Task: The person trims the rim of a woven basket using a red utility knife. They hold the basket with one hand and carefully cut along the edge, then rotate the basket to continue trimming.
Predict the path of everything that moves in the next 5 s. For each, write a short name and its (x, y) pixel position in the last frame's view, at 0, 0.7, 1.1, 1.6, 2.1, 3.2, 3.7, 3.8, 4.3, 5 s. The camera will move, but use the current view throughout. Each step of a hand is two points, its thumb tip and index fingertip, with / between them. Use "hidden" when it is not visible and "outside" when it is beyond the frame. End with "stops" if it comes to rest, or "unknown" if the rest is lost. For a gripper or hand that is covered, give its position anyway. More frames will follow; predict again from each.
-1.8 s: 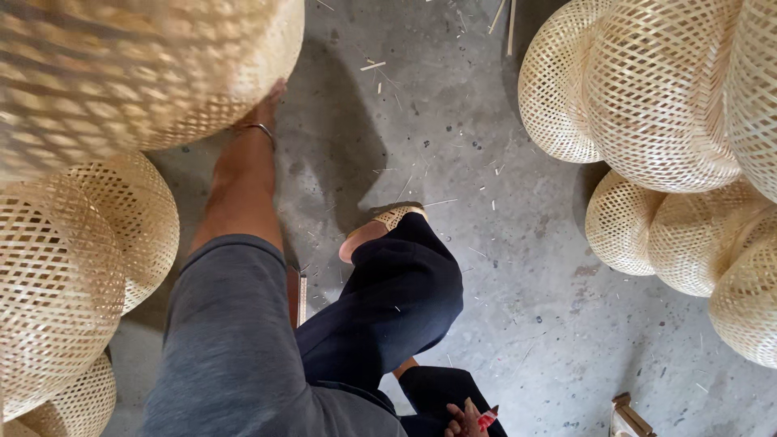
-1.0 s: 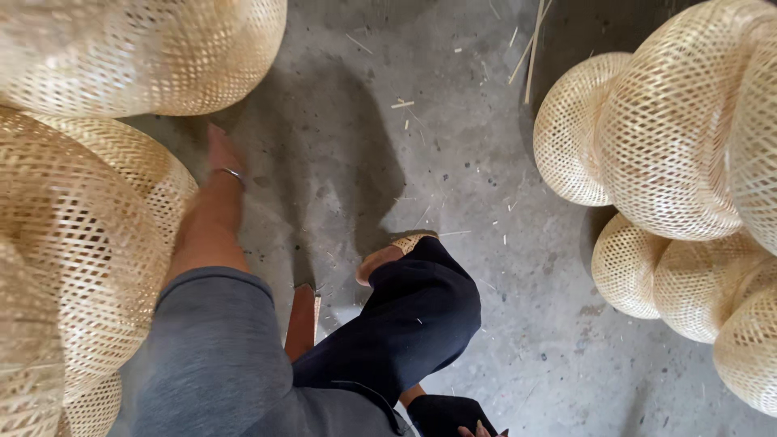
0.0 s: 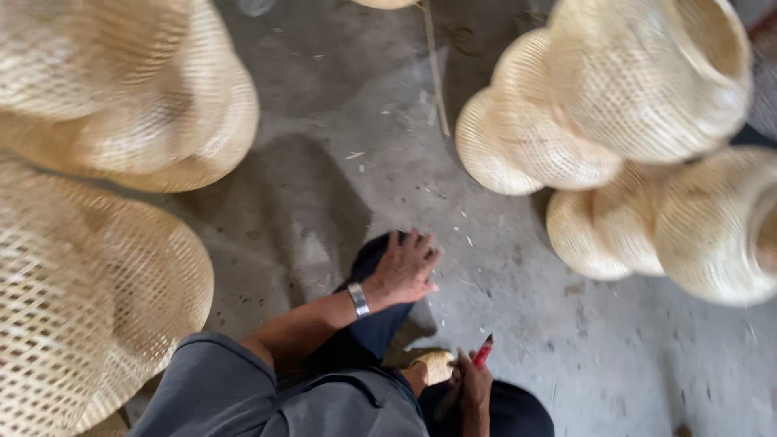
red utility knife: (481, 356) (456, 285) (523, 188) hidden hidden (594, 330) (541, 401) (539, 406) (452, 411) (538, 345)
large woven bamboo basket: (649, 75) (649, 75) (649, 75) (624, 65) (608, 58) (595, 270) outside outside outside outside
left hand: (434, 288)/(440, 250) (413, 264)/(412, 239) (416, 265)/(415, 242) (417, 265)/(413, 237) (421, 259)/(419, 226) (428, 202)/(461, 212) (495, 227)/(505, 235) (498, 224)/(503, 244) (500, 220)/(497, 234) (490, 158)/(490, 172)
right hand: (460, 343)/(459, 348) (429, 282)/(457, 271) (520, 179)/(526, 184) unknown

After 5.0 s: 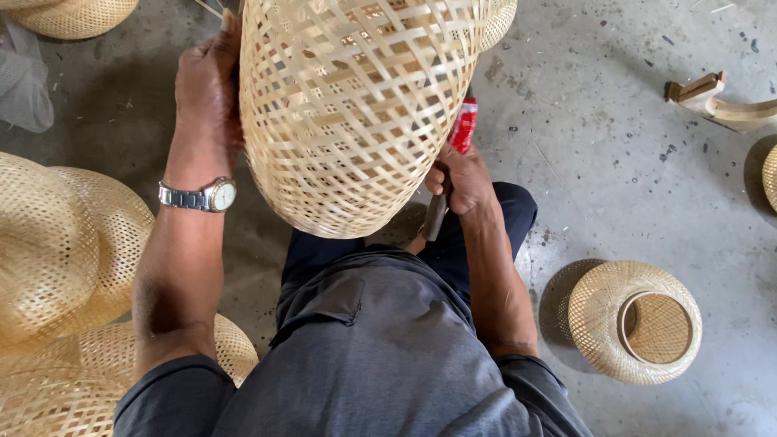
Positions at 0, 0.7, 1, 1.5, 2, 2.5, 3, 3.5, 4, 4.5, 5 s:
red utility knife: (460, 136) (500, 138) (483, 141) (432, 200) (410, 229) (476, 198) (467, 173) (500, 156) (466, 146) (512, 136) (465, 112)
large woven bamboo basket: (358, 103) (347, 87) (341, 91) (339, 111) (340, 117) (337, 110) (349, 106) (350, 101) (309, 100) (348, 113) (351, 112)
left hand: (224, 16)/(258, 32) (209, 45)/(252, 65) (210, 70)/(254, 79) (208, 107)/(246, 127) (203, 118)/(247, 123) (208, 112)/(248, 127) (220, 112)/(256, 125) (223, 94)/(250, 121) (253, 124)/(260, 144) (233, 103)/(233, 143) (249, 95)/(245, 141)
right hand: (441, 135)/(432, 141) (457, 127)/(456, 111) (427, 116)/(442, 95) (401, 167)/(426, 134) (401, 185)/(419, 158) (417, 173)/(438, 142) (405, 160)/(421, 133) (452, 155)/(465, 116) (454, 146)/(438, 122) (504, 140)/(495, 120) (445, 124)/(464, 52)

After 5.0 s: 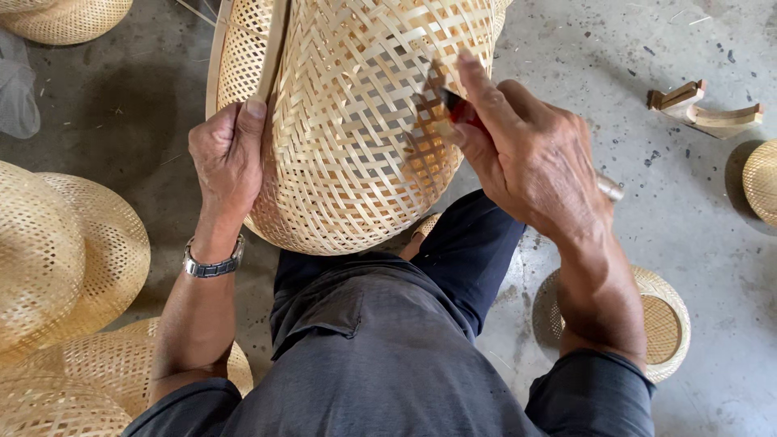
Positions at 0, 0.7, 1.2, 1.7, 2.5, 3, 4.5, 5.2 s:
red utility knife: (467, 118) (481, 126) (527, 138) (485, 183) (468, 189) (466, 189) (501, 148) (477, 160)
large woven bamboo basket: (354, 119) (353, 119) (354, 112) (347, 130) (318, 145) (300, 126) (321, 113) (282, 111)
left hand: (257, 102)/(250, 147) (261, 109)/(255, 152) (273, 106)/(275, 148) (356, 153)/(367, 131) (373, 157)/(386, 150) (369, 184)/(381, 179) (332, 130)/(329, 92) (385, 117)/(392, 96)
right hand: (448, 129)/(466, 61) (444, 119)/(425, 79) (527, 112)/(502, 121) (509, 136)/(483, 145) (498, 113)/(475, 133) (497, 116)/(469, 119) (493, 134)/(473, 135) (462, 144)/(450, 144)

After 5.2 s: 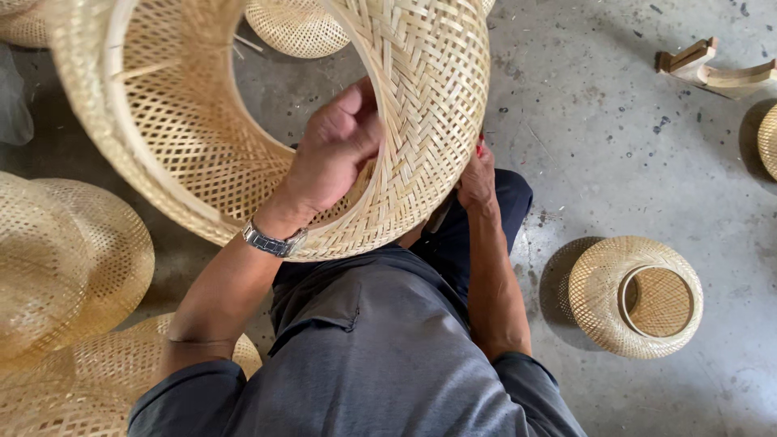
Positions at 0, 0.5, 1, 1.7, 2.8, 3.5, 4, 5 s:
red utility knife: (478, 151) (477, 173) (404, 157) (399, 152) (531, 94) (497, 156) (458, 156) (552, 127)
large woven bamboo basket: (273, 109) (233, 114) (226, 122) (227, 124) (235, 112) (263, 109) (297, 122) (310, 123)
left hand: (378, 118)/(386, 93) (346, 99)/(350, 55) (367, 127)/(364, 95) (370, 144)/(368, 108) (347, 140)/(354, 109) (340, 91)/(361, 89) (397, 136)/(415, 106) (391, 140)/(411, 120)
right hand: (462, 134)/(451, 135) (490, 145)/(472, 132) (396, 169)/(427, 106) (387, 164)/(414, 102) (517, 95)/(548, 53) (494, 153)/(513, 117) (447, 175)/(459, 104) (550, 125)/(585, 82)

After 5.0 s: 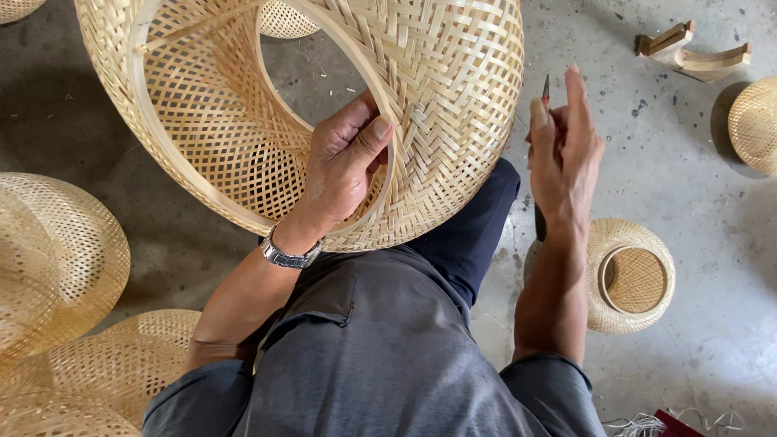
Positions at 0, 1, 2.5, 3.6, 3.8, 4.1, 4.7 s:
red utility knife: (544, 109) (454, 145) (425, 143) (489, 151) (452, 157) (438, 146) (538, 113)
large woven bamboo basket: (301, 107) (274, 103) (273, 106) (281, 98) (282, 99) (280, 100) (281, 105)
left hand: (387, 123)/(406, 103) (402, 127)/(413, 93) (389, 118)/(401, 79) (384, 118)/(398, 88) (388, 122)/(400, 87) (389, 128)/(400, 87) (371, 114)/(388, 89)
right hand: (542, 107)/(576, 64) (434, 156)/(434, 105) (414, 161)/(413, 92) (473, 156)/(510, 98) (433, 171)/(469, 103) (424, 161)/(444, 92) (529, 107)/(546, 65)

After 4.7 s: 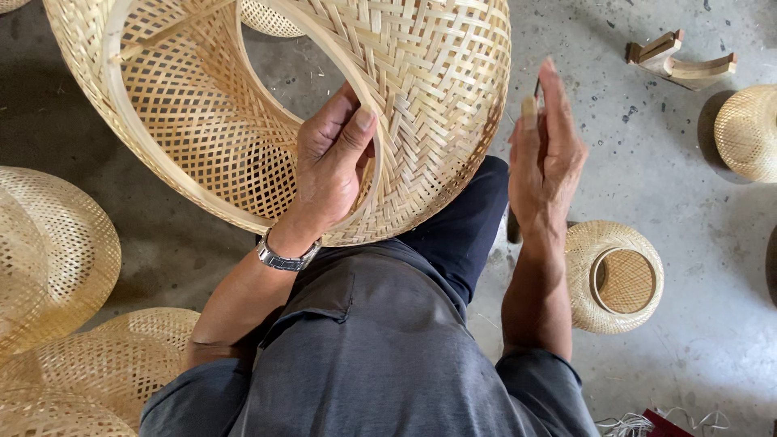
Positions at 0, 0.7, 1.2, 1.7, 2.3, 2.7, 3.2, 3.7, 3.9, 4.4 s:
red utility knife: (535, 115) (508, 202) (487, 239) (480, 250) (466, 238) (496, 247) (479, 249) (493, 240) (492, 239) (486, 235)
large woven bamboo basket: (279, 103) (343, 131) (346, 154) (347, 170) (339, 174) (334, 174) (329, 174) (332, 166) stops
left hand: (370, 114)/(387, 89) (413, 135)/(406, 66) (431, 171)/(453, 147) (442, 189)/(460, 168) (427, 198)/(443, 184) (424, 204)/(437, 189) (430, 220)/(427, 155) (426, 213)/(419, 138) stops
right hand: (526, 109)/(543, 68) (471, 189)/(481, 158) (451, 236)/(467, 210) (447, 244)/(459, 210) (436, 243)/(448, 213) (456, 232)/(460, 216) (456, 224)/(474, 206) (469, 210)/(493, 195) (468, 209)/(493, 197) (468, 202)/(485, 191)

